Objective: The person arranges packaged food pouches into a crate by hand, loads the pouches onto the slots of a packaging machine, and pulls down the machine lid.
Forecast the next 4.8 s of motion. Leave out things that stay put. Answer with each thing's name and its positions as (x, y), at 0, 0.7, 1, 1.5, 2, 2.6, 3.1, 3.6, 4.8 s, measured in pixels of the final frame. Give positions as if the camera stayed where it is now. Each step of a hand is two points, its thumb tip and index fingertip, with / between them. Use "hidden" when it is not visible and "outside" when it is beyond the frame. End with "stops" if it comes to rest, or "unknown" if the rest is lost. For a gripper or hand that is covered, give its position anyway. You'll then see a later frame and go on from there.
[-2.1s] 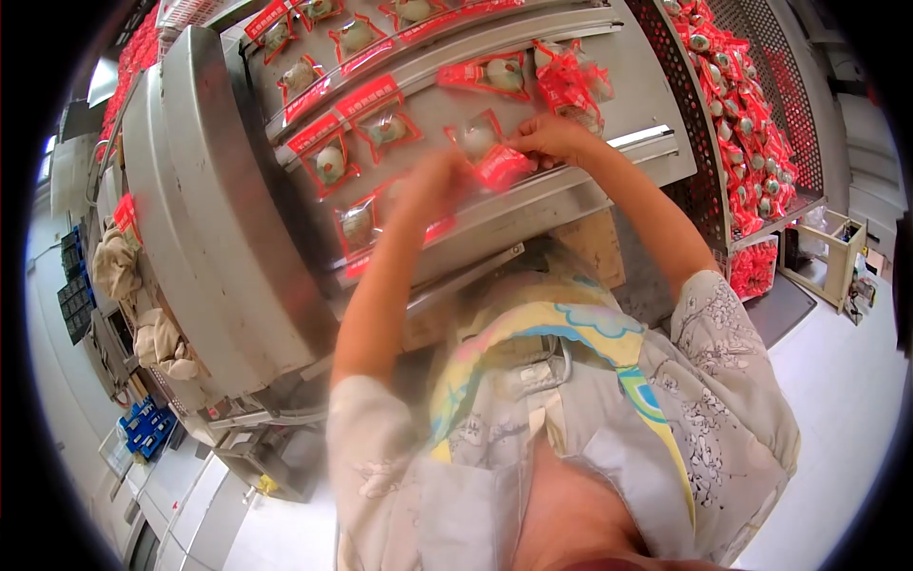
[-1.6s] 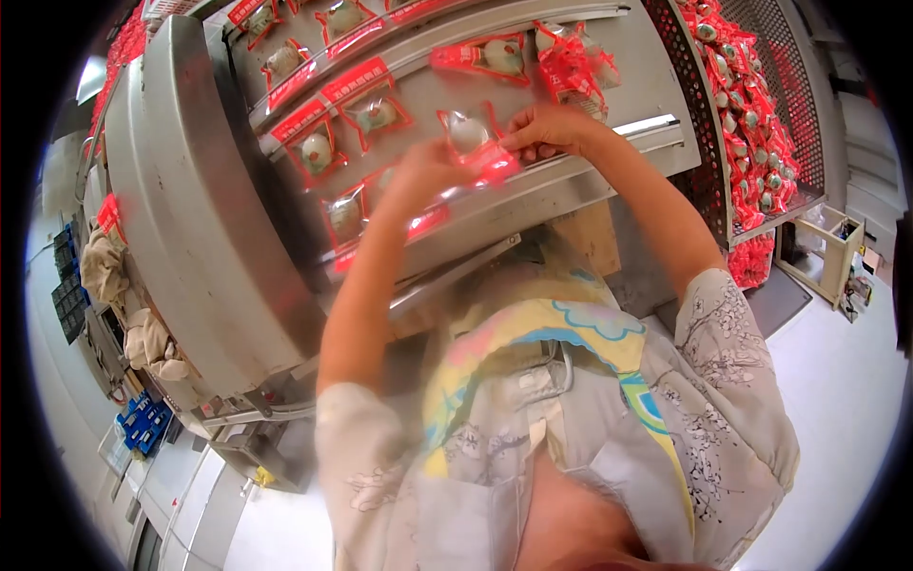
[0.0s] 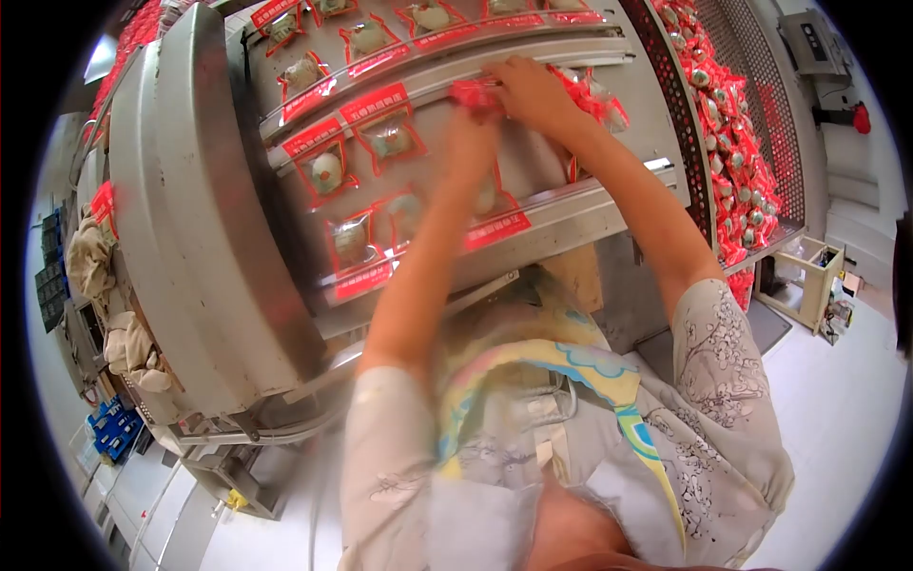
red and clear egg pouch: (482, 97) (481, 93) (476, 90) (470, 123) (460, 100) stops
red and clear egg pouch: hidden hidden hidden hidden hidden hidden (554, 110) (583, 68) (527, 102)
left hand: (486, 112)/(476, 112) (460, 90)/(460, 86) (463, 93)/(460, 83) (443, 126)/(449, 127) (479, 134)/(449, 99) (513, 133)/(504, 100) (560, 120)/(540, 95) (570, 90)/(565, 48) (507, 96)/(502, 103)
right hand: (491, 88)/(490, 70) (494, 74)/(490, 79) (488, 69)/(479, 76) (485, 101)/(496, 107) (485, 88)/(486, 90) (557, 49)/(554, 34) (621, 59)/(589, 64) (583, 80)/(582, 77) (546, 84)/(548, 95)

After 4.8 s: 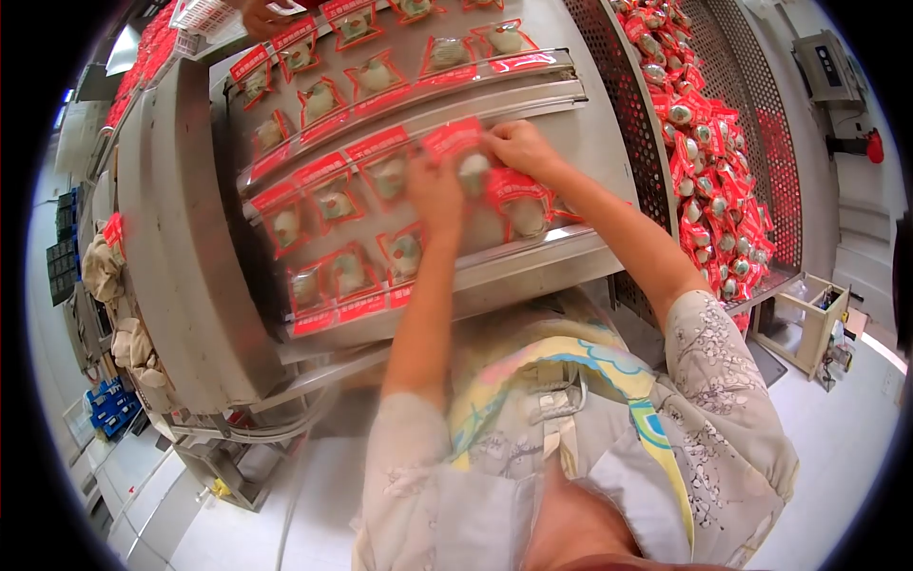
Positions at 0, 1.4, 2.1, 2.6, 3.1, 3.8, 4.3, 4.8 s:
red and clear egg pouch: (464, 160) (460, 139) (456, 146) stops
red and clear egg pouch: hidden hidden hidden (519, 185) (518, 151) (534, 142) (526, 126) (521, 130)
red and clear egg pouch: (522, 206) (522, 206) (522, 206) (522, 206) (522, 206) (522, 206) (522, 206) (547, 201)
left hand: (441, 156)/(437, 163) (475, 169)/(472, 143) (533, 200)/(517, 166) (525, 173)/(488, 155) (491, 153)/(485, 140) (513, 139)/(517, 145) (525, 148)/(498, 139) (548, 197)/(530, 179)
right hand: (479, 143)/(485, 152) (483, 111)/(494, 106) (540, 161)/(531, 149) (553, 177)/(535, 148) (550, 140)/(549, 139) (557, 129)/(561, 145) (546, 111)/(546, 126) (528, 90)/(538, 83)

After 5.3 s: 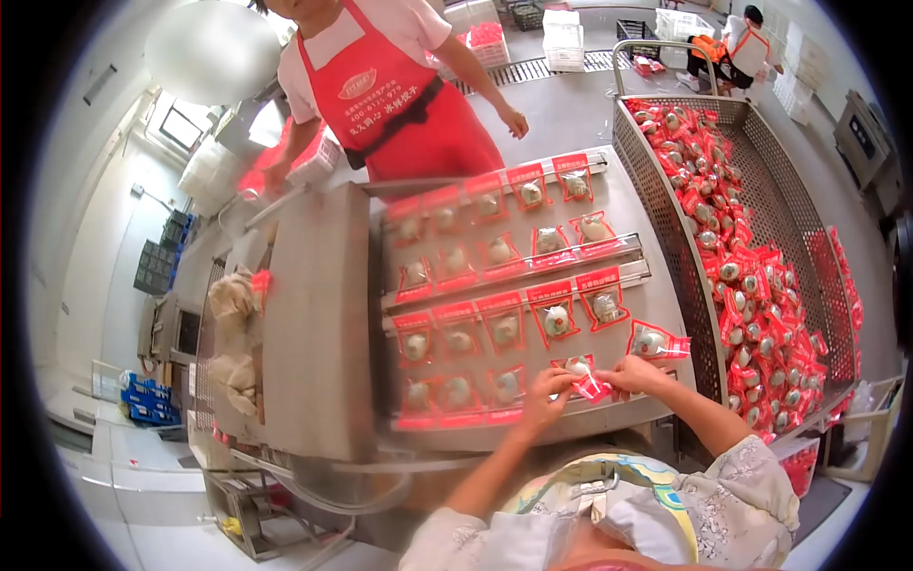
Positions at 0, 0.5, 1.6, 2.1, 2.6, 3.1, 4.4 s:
red and clear egg pouch: (582, 375) (577, 383) (562, 369) (561, 381) stops
red and clear egg pouch: (656, 343) (656, 343) (656, 343) (656, 343) (653, 346) (636, 366) (613, 369)
left hand: (573, 389)/(576, 377) (568, 379)/(569, 388) (544, 390)/(535, 372) (543, 388)/(530, 368) (571, 414)/(575, 407) (628, 368)/(628, 373) (598, 384)/(585, 357)
right hand: (595, 376)/(613, 392) (591, 378)/(598, 386) (582, 377)/(591, 373) (593, 378)/(599, 372) (657, 343)/(667, 347) (641, 365)/(642, 371) (631, 371)/(637, 369)

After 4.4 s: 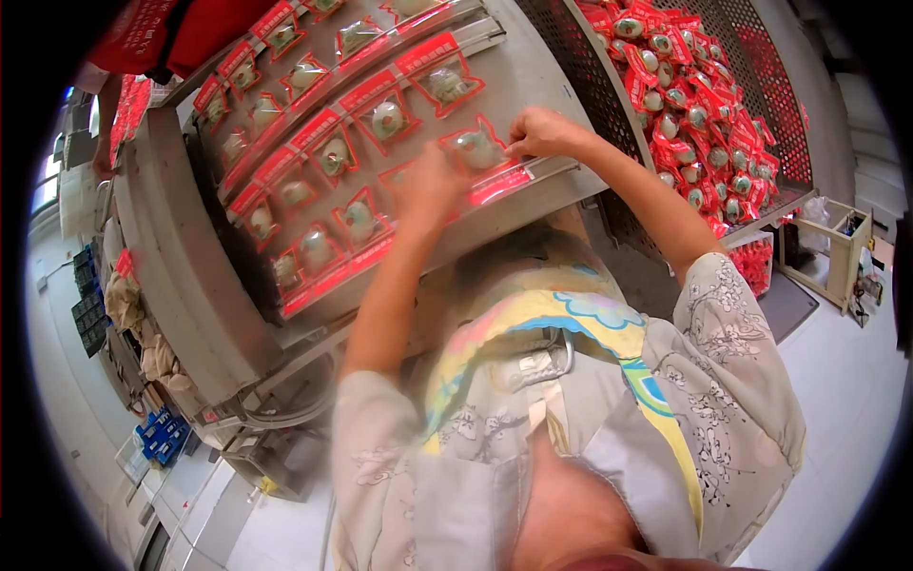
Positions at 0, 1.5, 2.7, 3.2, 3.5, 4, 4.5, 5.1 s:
red and clear egg pouch: (481, 157) (474, 169) (463, 190) (463, 190) (463, 190) hidden hidden hidden
steel packaging machine lid: (171, 278) (171, 278) (171, 278) (179, 278) (160, 278) (158, 239) (301, 133) (319, 152)
left hand: (465, 181)/(438, 152) (452, 294)/(449, 288) (366, 417)/(355, 412) (334, 449)/(328, 446) (292, 474)/(283, 473) (222, 495)/(201, 503) (340, 381)/(332, 384) (388, 349)/(378, 343)
right hand: (507, 154)/(517, 150) (499, 221)/(470, 216) (264, 453)/(251, 446) (243, 423)/(234, 415) (236, 438)/(225, 431) (262, 511)/(239, 486) (459, 368)/(449, 341) (496, 295)/(486, 284)

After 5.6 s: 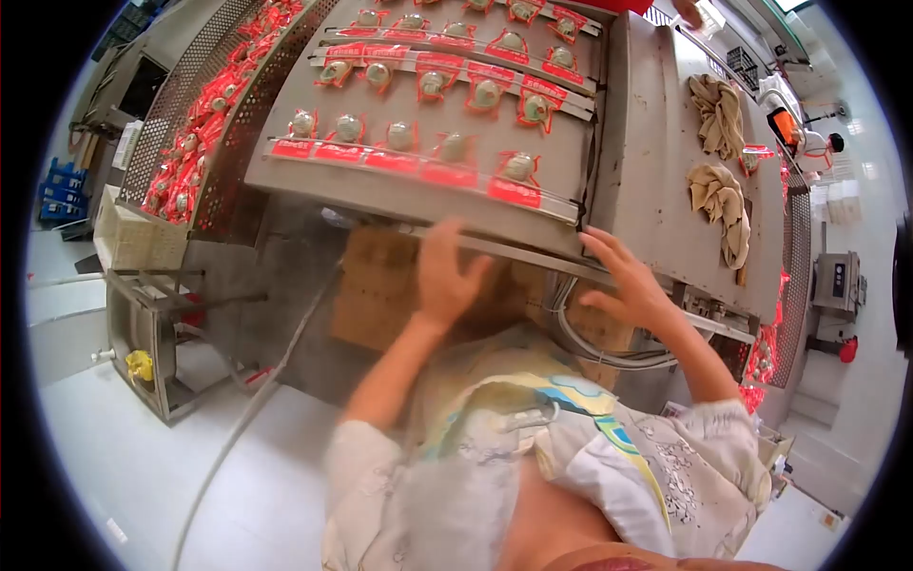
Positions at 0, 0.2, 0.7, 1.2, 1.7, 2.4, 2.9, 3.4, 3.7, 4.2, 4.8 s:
bunch of sealed red egg pouches: (401, 147) (401, 147) (391, 142) (405, 141) (252, 101) (178, 148) hidden hidden hidden hidden hidden
bunch of sealed red egg pouches: (432, 79) (432, 79) (432, 79) (432, 79) (432, 79) (432, 79) (432, 79) (432, 79) (436, 81) (399, 87) (302, 62)
left hand: (490, 257)/(459, 222) (375, 207)/(341, 184) (364, 126)/(341, 97) (377, 106)/(391, 111) (225, 88)/(241, 91) (179, 166)/(160, 161) (201, 108)/(195, 94) (238, 59)/(233, 49) (374, 88)/(369, 48) (363, 87)/(361, 64) (264, 65)/(280, 62)
right hand: (586, 299)/(588, 236) (508, 234)/(515, 179) (418, 143)/(452, 116) (420, 118)/(438, 118) (247, 94)/(261, 73) (188, 137)/(181, 115) (277, 99)/(282, 78) (495, 94)/(546, 93) (468, 93)/(507, 81) (412, 90)/(448, 80) (291, 66)/(313, 43)

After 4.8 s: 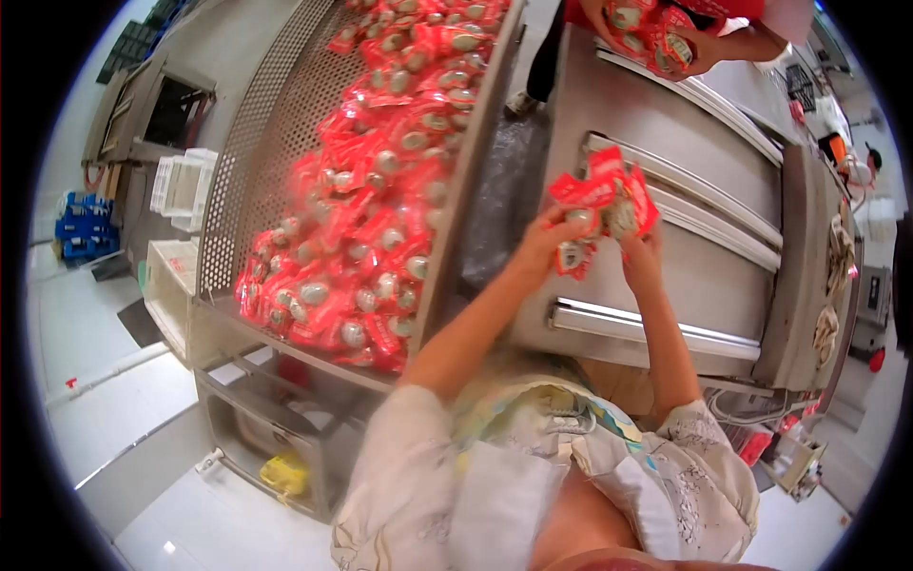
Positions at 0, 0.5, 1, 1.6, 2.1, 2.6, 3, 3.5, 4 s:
bunch of sealed red egg pouches: (602, 207) (392, 134) (407, 135) hidden hidden hidden hidden hidden hidden
bunch of unsealed red egg pouches: hidden hidden hidden hidden outside outside outside (628, 539) (633, 559)
left hand: (579, 220)/(587, 210) (365, 121)/(347, 117) (397, 123)/(377, 113) (447, 171)/(452, 147) (535, 292)/(528, 263) (613, 478)/(613, 478) (641, 537)/(645, 538) (618, 508)/(628, 509) (626, 522)/(625, 522)
right hand: (616, 233)/(626, 189) (445, 180)/(429, 149) (419, 192)/(424, 163) (417, 332)/(424, 291) (551, 462)/(566, 448) (580, 497)/(585, 494) (605, 561)/(604, 561) (607, 514)/(606, 513) (607, 548)/(604, 547)

